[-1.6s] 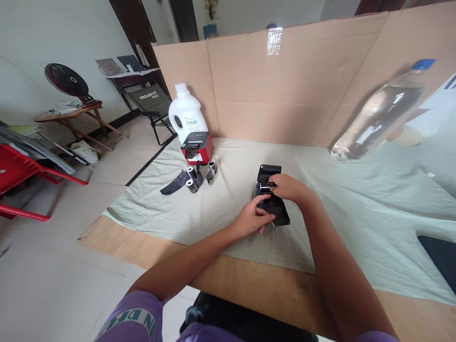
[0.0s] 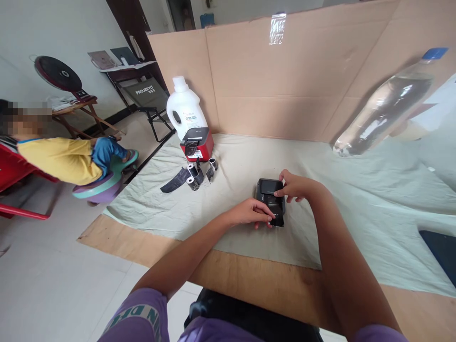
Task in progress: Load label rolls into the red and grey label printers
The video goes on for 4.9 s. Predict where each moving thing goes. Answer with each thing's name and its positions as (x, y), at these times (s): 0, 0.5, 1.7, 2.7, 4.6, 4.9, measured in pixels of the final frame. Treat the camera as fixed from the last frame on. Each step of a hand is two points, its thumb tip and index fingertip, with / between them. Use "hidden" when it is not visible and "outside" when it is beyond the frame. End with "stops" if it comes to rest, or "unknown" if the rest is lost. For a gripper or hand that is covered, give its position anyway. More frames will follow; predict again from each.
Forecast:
grey label printer: (270, 200) (270, 200) (270, 200) (373, 168) (366, 170) (366, 170)
red label printer: (197, 144) (197, 144) (197, 144) (197, 144) (198, 133) (249, 142)
black marbled label roll: (190, 148) (190, 148) (190, 148) (190, 148) (192, 140) (248, 156)
left hand: (276, 222)/(276, 222) (266, 190)/(261, 179) (266, 194)/(262, 180) (370, 162)/(360, 159) (183, 132)/(188, 132) (237, 156)/(228, 132)
right hand: (273, 197)/(277, 184) (275, 195)/(272, 183) (281, 193)/(278, 182) (354, 175)/(374, 170) (191, 145)/(206, 116) (241, 161)/(265, 123)

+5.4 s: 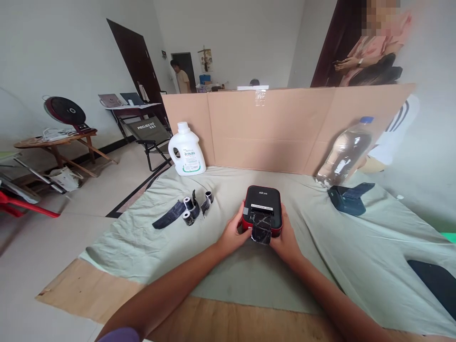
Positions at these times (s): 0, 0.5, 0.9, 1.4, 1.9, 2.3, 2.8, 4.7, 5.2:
black marbled label roll: (261, 229) (262, 229) (262, 229) (262, 230) (263, 230) (262, 231) (263, 230) (265, 199) (195, 185)
left hand: (255, 230)/(243, 200) (254, 228)/(243, 200) (254, 229)/(247, 207) (253, 230)/(249, 212) (254, 229)/(248, 217) (244, 208)/(244, 217) (245, 214)/(246, 218) (246, 216)/(248, 200) (246, 216)/(251, 204)
right hand: (259, 230)/(277, 199) (261, 232)/(284, 202) (263, 230)/(283, 202) (266, 230)/(284, 205) (265, 230)/(278, 205) (267, 230)/(277, 206) (268, 230)/(279, 204) (266, 204)/(264, 204) (195, 179)/(197, 181)

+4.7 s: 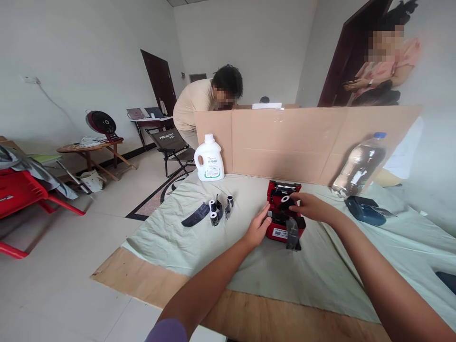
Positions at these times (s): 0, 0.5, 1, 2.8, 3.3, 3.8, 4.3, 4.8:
red label printer: (284, 216) (281, 214) (283, 208) (284, 209) (295, 213) stops
black marbled label roll: (289, 202) (230, 186) hidden (194, 196) stops
black label roll with white core: (214, 218) (214, 218) (214, 218) (238, 192) (276, 191) (276, 194) (282, 200) (282, 205)
left hand: (270, 217)/(271, 203) (271, 217)/(274, 207) (275, 223)/(272, 203) (267, 219)/(270, 211) (272, 194)/(272, 187) (282, 198)/(281, 192) (290, 209)/(286, 193) (289, 230)/(286, 220)
right hand: (289, 207)/(287, 207) (228, 181)/(229, 183) unknown

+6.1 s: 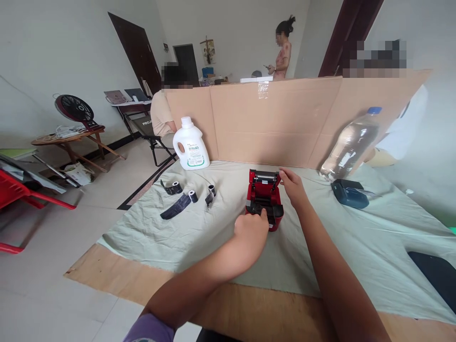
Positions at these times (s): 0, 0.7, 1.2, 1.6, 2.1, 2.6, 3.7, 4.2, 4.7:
red label printer: (264, 199) (264, 202) (264, 202) (265, 203) (264, 205) (264, 204) (215, 157) (199, 168) (200, 167)
black label roll with white core: (262, 207) hidden hidden hidden (267, 218) (267, 219) (217, 166) (198, 175) (197, 173)
left hand: (258, 227)/(262, 211) (258, 223)/(260, 213) (259, 208)/(263, 203) (258, 218)/(261, 215) (254, 193)/(244, 194) (252, 200)/(248, 202) (204, 155)/(206, 157) (191, 163)/(190, 163) (187, 162)/(185, 156)
right hand: (279, 171)/(277, 168) (280, 193)/(277, 182) (281, 189)/(277, 182) (280, 194)/(277, 183) (279, 198)/(277, 186) (278, 202)/(278, 186) (218, 170)/(223, 150) unknown

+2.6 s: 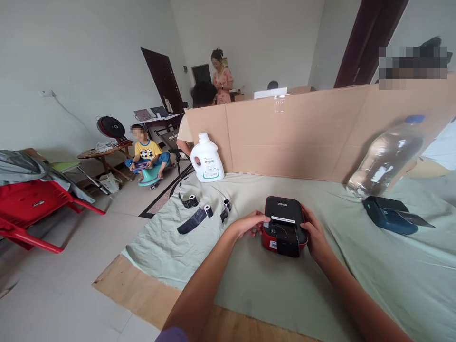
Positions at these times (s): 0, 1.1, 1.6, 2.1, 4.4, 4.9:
grey label printer: (390, 215) (390, 215) (390, 215) (390, 215) (286, 216) (287, 217)
red label printer: (284, 225) (234, 174) (215, 184) stops
black label roll with white core: (287, 240) (233, 181) (213, 188) stops
left hand: (270, 220)/(266, 221) (220, 171)/(222, 172) (207, 178)/(206, 177) (203, 178)/(202, 172) unknown
right hand: (300, 223)/(298, 204) (234, 187)/(238, 166) unknown

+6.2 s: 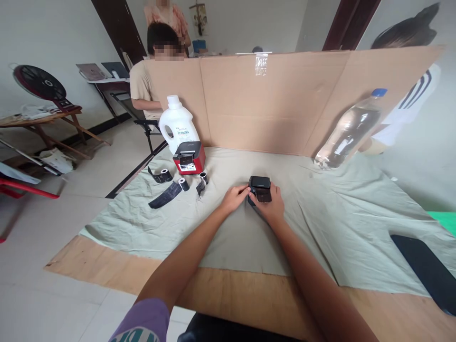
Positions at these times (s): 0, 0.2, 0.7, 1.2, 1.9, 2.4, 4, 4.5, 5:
black label roll with brownish tail: (263, 195) (262, 194) (262, 192) (262, 192) (262, 173) (174, 181) (170, 199) stops
thin black label roll: (204, 180) (204, 180) (204, 180) (204, 180) (204, 180) (204, 180) (204, 180) (204, 180) (238, 174)
left hand: (247, 190)/(251, 188) (252, 193)/(249, 186) stops
right hand: (251, 194)/(267, 184) (254, 195)/(265, 183) (271, 189)/(266, 178) (271, 173)/(269, 174) (265, 174)/(265, 171) (185, 182)/(176, 174) (176, 191)/(170, 185) (200, 178)/(200, 176) (240, 170)/(243, 168)

